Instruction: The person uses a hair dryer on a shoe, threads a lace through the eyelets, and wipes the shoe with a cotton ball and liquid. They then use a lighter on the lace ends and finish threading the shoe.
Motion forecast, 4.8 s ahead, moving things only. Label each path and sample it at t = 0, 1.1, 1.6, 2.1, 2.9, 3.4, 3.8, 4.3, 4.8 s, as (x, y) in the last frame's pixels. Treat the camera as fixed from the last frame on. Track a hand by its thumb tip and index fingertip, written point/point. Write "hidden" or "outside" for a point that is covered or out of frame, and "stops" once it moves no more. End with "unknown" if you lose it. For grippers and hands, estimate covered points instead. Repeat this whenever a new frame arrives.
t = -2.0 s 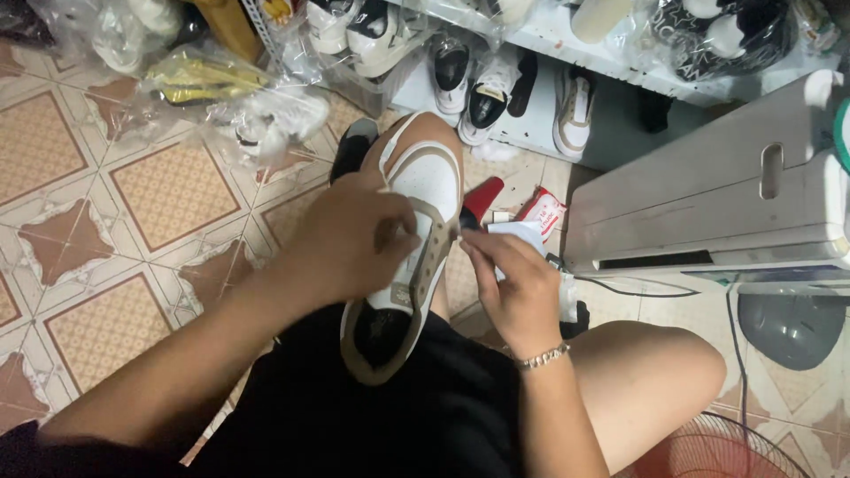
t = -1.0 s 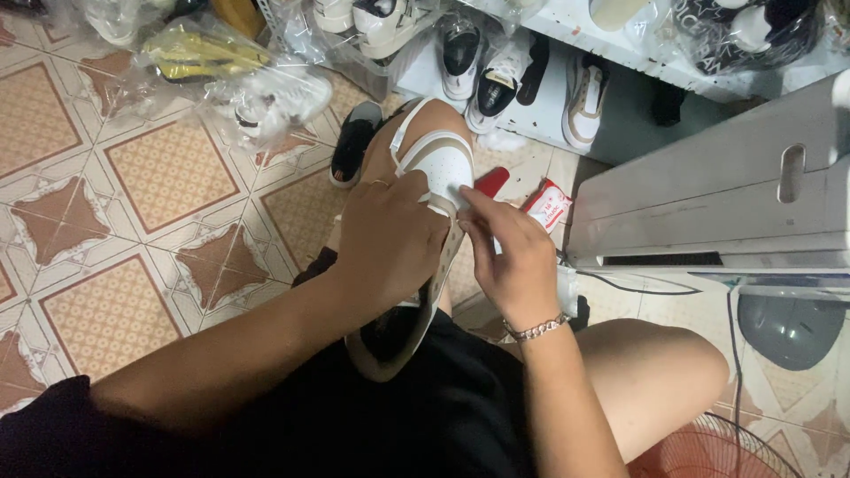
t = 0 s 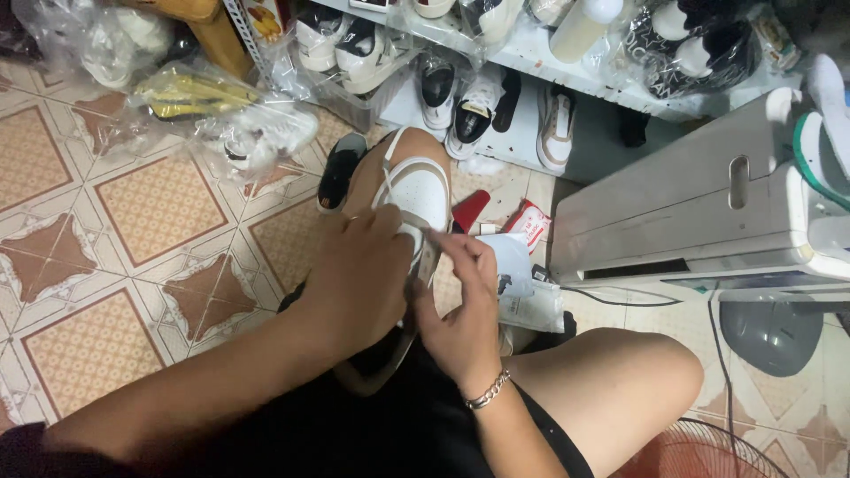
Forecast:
white and tan sneaker: (405, 266) (387, 265) (385, 277) (380, 275) stops
white shoelace: (389, 170) (423, 238) (421, 247) (419, 256) (410, 248) (407, 250) (408, 250) (394, 237) (395, 237)
left hand: (406, 281)/(400, 253) (405, 217)/(465, 162) (400, 211)/(433, 171) (338, 198)/(321, 191) (382, 238)/(377, 239) (389, 225)/(371, 233) (376, 217)/(361, 232) stops
right hand: (425, 288)/(438, 232) (377, 375)/(366, 373) unknown

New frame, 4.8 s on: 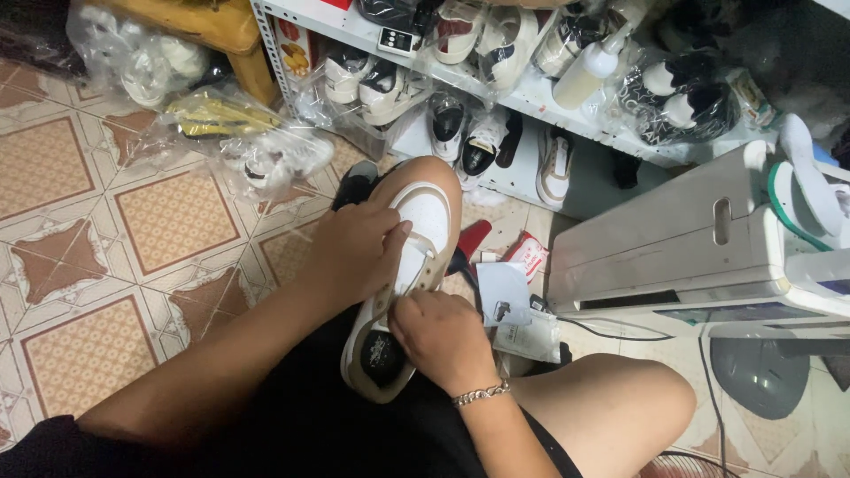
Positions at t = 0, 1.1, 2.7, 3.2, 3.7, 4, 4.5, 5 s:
white and tan sneaker: (402, 281) (403, 281) (409, 251) (409, 251) (409, 251) (393, 283) (391, 281) (391, 276)
white shoelace: (420, 247) (427, 264) (448, 218) (425, 254) (426, 232) (413, 225) stops
left hand: (405, 227)/(393, 238) (387, 223)/(373, 241) outside (406, 321)/(439, 315) (387, 246)/(387, 237) (388, 243)/(390, 238) (388, 251)/(385, 243) (384, 257)/(390, 235)
right hand: (394, 316)/(405, 317) (468, 346)/(471, 356) (784, 336)/(803, 315) (444, 324)/(476, 302) (480, 262)/(475, 267) (417, 265)/(409, 256) (398, 269)/(404, 253) (395, 264)/(398, 249)

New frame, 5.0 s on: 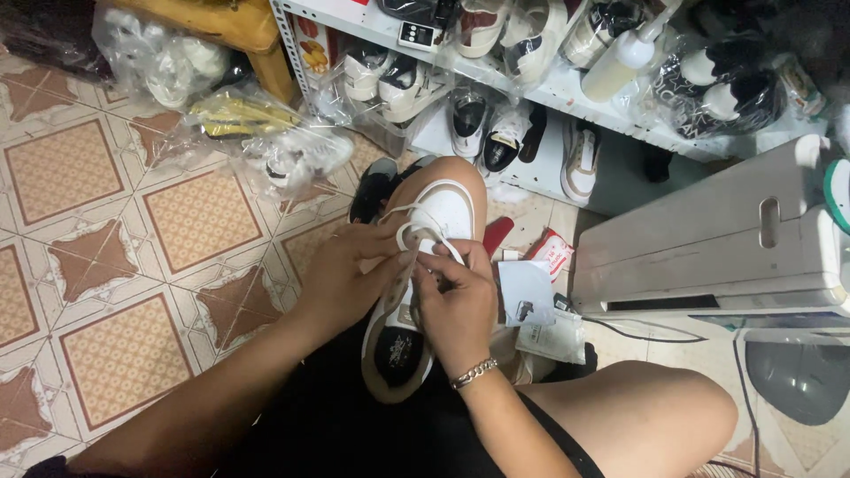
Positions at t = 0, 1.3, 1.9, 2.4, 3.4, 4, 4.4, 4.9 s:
white and tan sneaker: (414, 281) (412, 285) (412, 285) (413, 279) (423, 233) stops
white shoelace: (432, 228) (463, 296) (442, 270) (436, 283) (479, 312) (448, 253) (407, 217) (433, 242)
left hand: (406, 261)/(412, 239) (409, 260)/(412, 233) (401, 250)/(407, 249) (407, 267)/(398, 247) (432, 257)/(430, 270) (358, 166)/(351, 162) (340, 190)/(335, 173) (271, 217)/(243, 189)
right hand: (418, 268)/(421, 253) (821, 441)/(799, 434) (440, 298)/(459, 270) (486, 341)/(493, 348) (621, 418)/(595, 418) (599, 346)/(601, 325) (515, 301)/(518, 274) (661, 291)/(669, 271)

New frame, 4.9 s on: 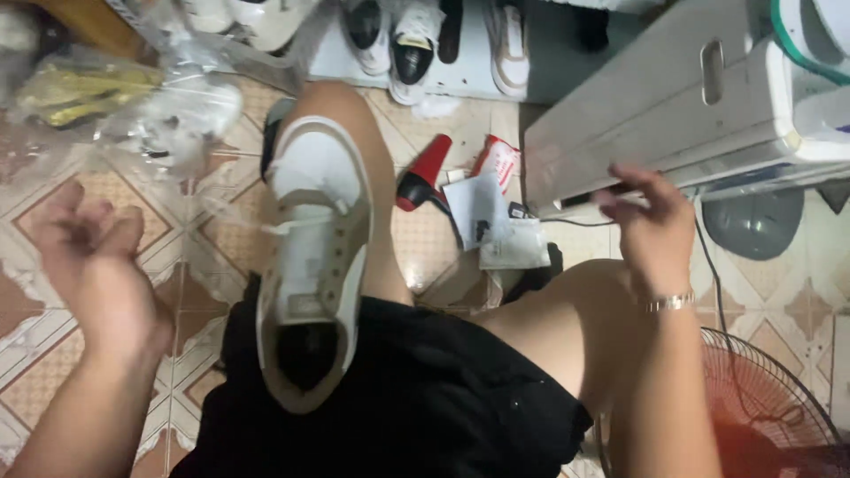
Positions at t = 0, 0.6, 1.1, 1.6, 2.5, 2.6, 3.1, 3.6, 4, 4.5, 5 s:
red and white cotton bag: (497, 162) (480, 209) (512, 120) (501, 206) (420, 304) (440, 330) (453, 360) (475, 412) (426, 382) (496, 449) (590, 391)
small white cotton ball: hidden hidden hidden hidden hidden hidden hidden hidden (644, 378) (526, 381) (741, 321)
left hand: (138, 230)/(89, 205) (165, 331)/(166, 310) (155, 313)/(156, 291) (342, 312)/(311, 237) (397, 244)/(434, 226) (420, 268)/(443, 247) (440, 310)/(455, 295) (448, 353)/(466, 339) (395, 306)/(400, 289) (473, 379)/(472, 348) (524, 357)/(504, 292)
right hand: (611, 193)/(617, 168) (479, 225)/(482, 231) (509, 139)/(514, 133) (529, 231)/(578, 177) (525, 368)/(534, 333) (549, 357)/(572, 303) (556, 358)/(552, 338) (550, 350)/(542, 348) (696, 386)/(687, 375) (534, 375)/(542, 371) (763, 340)/(776, 343)

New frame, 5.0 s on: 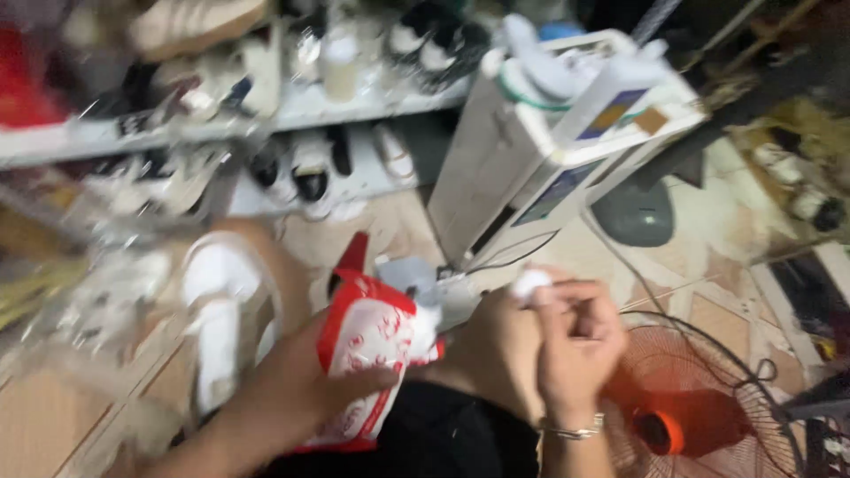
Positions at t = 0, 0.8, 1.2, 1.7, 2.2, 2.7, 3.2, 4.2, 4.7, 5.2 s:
white and tan sneaker: (226, 325) hidden hidden hidden hidden hidden hidden (252, 337) (270, 335) (317, 344)
red and white cotton bag: (369, 356) (525, 241) (525, 241) (525, 241) (525, 241) (525, 241) (525, 241) (525, 241) (525, 241) hidden
small white cotton ball: (530, 284) (616, 167) (589, 171) (564, 170) (563, 169) (591, 171) (619, 181) (409, 296) (381, 356) (392, 352)
white bottle with purple label: (611, 97) (612, 83) (582, 115) (526, 93) (529, 89) (560, 112) (602, 103) (495, 159) stops
left hand: (380, 368)/(370, 328) (616, 119)/(587, 48) (576, 130)/(584, 94) (533, 117)/(558, 96) (547, 117)/(566, 99) (558, 128)/(583, 106) (584, 137)/(573, 60) (256, 411)/(285, 420) (282, 378)/(307, 353) (334, 366)/(350, 338)
right hand: (548, 291)/(556, 290) (619, 173)/(629, 168) (584, 177)/(614, 163) (556, 176)/(595, 155) (558, 173)/(595, 151) (579, 175)/(613, 158) (613, 183)/(635, 174) (423, 298)/(422, 277) (385, 362)/(388, 342) (398, 362)/(401, 345)

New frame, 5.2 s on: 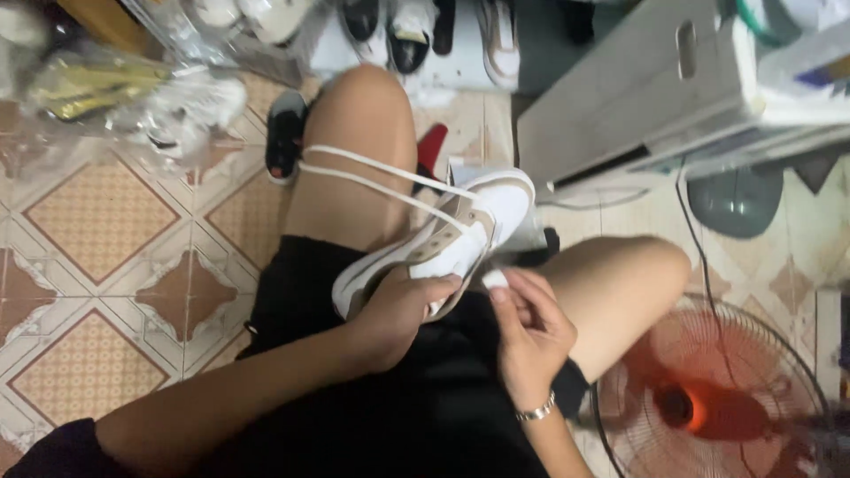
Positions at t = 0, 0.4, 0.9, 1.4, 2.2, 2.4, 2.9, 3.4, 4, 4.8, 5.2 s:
white and tan sneaker: (436, 246) (459, 268) (449, 274) stops
small white cotton ball: (494, 280) (493, 268) (485, 266) (451, 287) (476, 275) (488, 267) (465, 279) (463, 304) (456, 291) (451, 294) (450, 301)
left hand: (442, 273)/(456, 250) (467, 314)/(471, 308) (456, 321)/(472, 297) (457, 320)/(464, 302) (452, 323)/(459, 302) (454, 323)/(468, 296) (452, 326)/(468, 313) (452, 327)/(473, 298) (452, 329)/(472, 307) (455, 338)/(464, 324) (454, 337)/(471, 316)
right hand: (498, 292)/(505, 277) (490, 275)/(496, 267) (472, 276)/(477, 271) (469, 277)/(477, 273) (482, 276)/(484, 273) (474, 276)/(479, 272) (466, 284)/(468, 282) (468, 298)/(474, 293) (463, 295)/(467, 294) stops

